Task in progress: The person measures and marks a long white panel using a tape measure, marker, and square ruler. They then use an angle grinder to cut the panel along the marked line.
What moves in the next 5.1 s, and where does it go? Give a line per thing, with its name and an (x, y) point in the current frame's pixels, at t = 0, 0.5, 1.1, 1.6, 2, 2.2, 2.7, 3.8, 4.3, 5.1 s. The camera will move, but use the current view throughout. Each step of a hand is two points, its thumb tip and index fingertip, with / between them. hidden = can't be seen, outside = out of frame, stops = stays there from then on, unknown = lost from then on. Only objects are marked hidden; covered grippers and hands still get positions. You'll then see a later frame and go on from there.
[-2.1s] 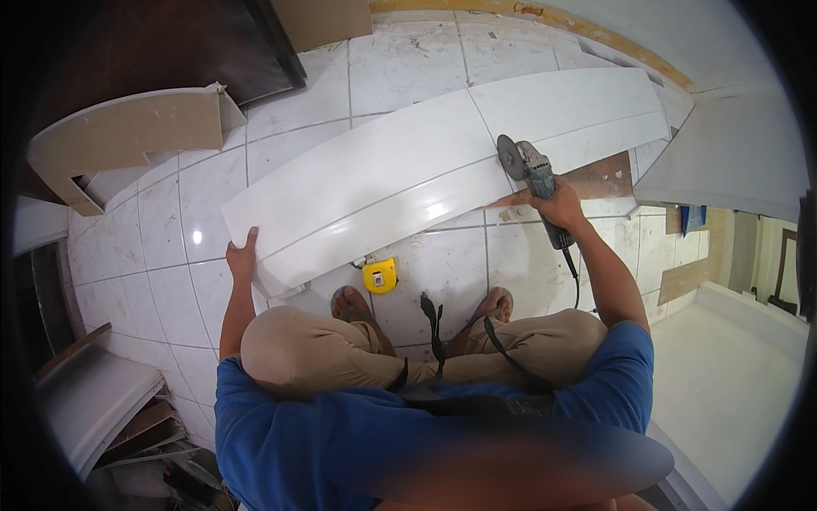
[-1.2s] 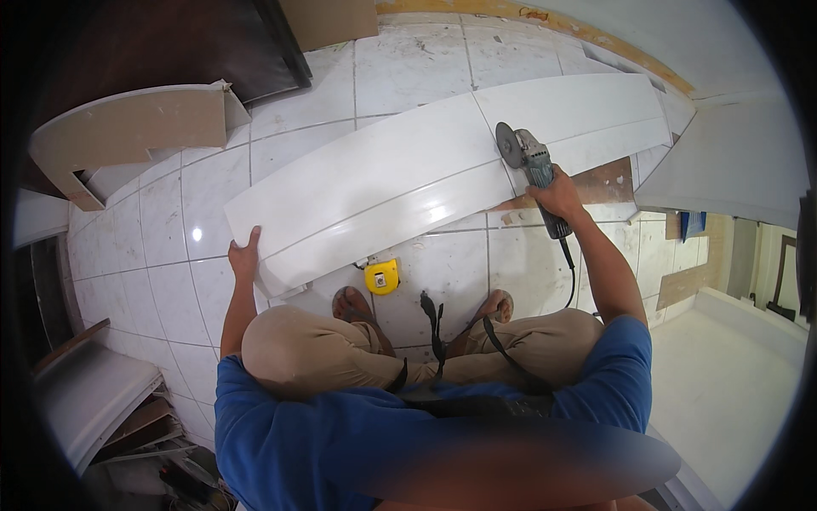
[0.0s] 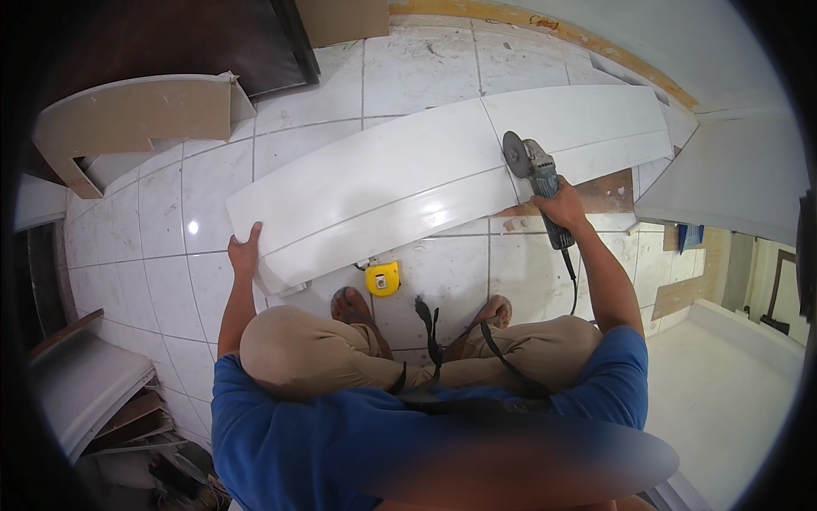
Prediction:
corded angle grinder: (544, 180) (540, 175) (539, 171) (539, 168) (543, 177) (541, 171) (538, 163) (536, 153) (534, 146) (531, 140)
right hand: (534, 199)/(551, 182) (532, 194)/(548, 177) (531, 190)/(547, 176) (530, 187)/(547, 172) (534, 196)/(551, 181) (533, 191)/(549, 175) (529, 183)/(546, 168) (527, 173)/(544, 158) (525, 167)/(542, 152) (522, 161)/(540, 147)

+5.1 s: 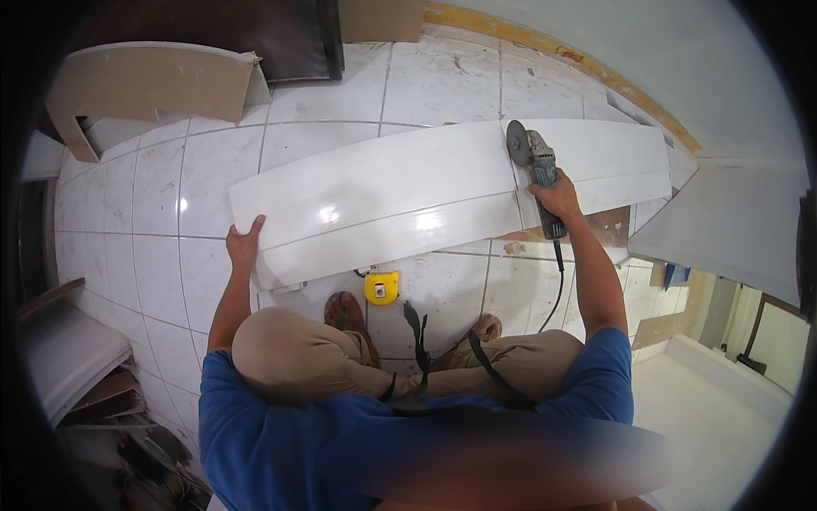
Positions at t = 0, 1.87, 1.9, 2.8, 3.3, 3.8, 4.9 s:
corded angle grinder: (543, 169) (542, 170) (543, 170) (540, 160) (540, 155) (539, 151) (537, 142)
right hand: (532, 188)/(549, 176) (532, 188)/(549, 175) (532, 189)/(549, 176) (530, 179)/(547, 167) (530, 175)/(547, 163) (529, 170)/(546, 158) (527, 160)/(544, 149)

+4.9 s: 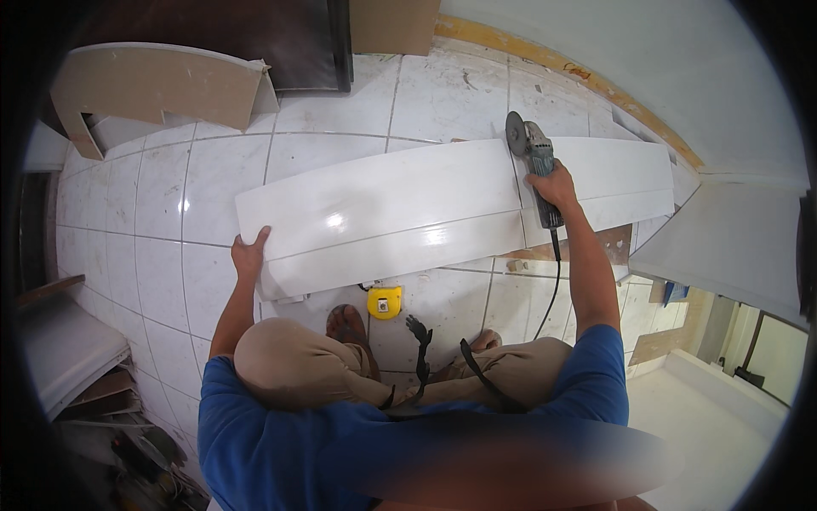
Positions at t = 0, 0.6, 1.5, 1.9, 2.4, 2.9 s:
corded angle grinder: (541, 160) (545, 176) (550, 211) (551, 219) stops
right hand: (531, 178)/(549, 166) (534, 194)/(552, 182) (539, 228)/(556, 214) (541, 237)/(557, 224) stops

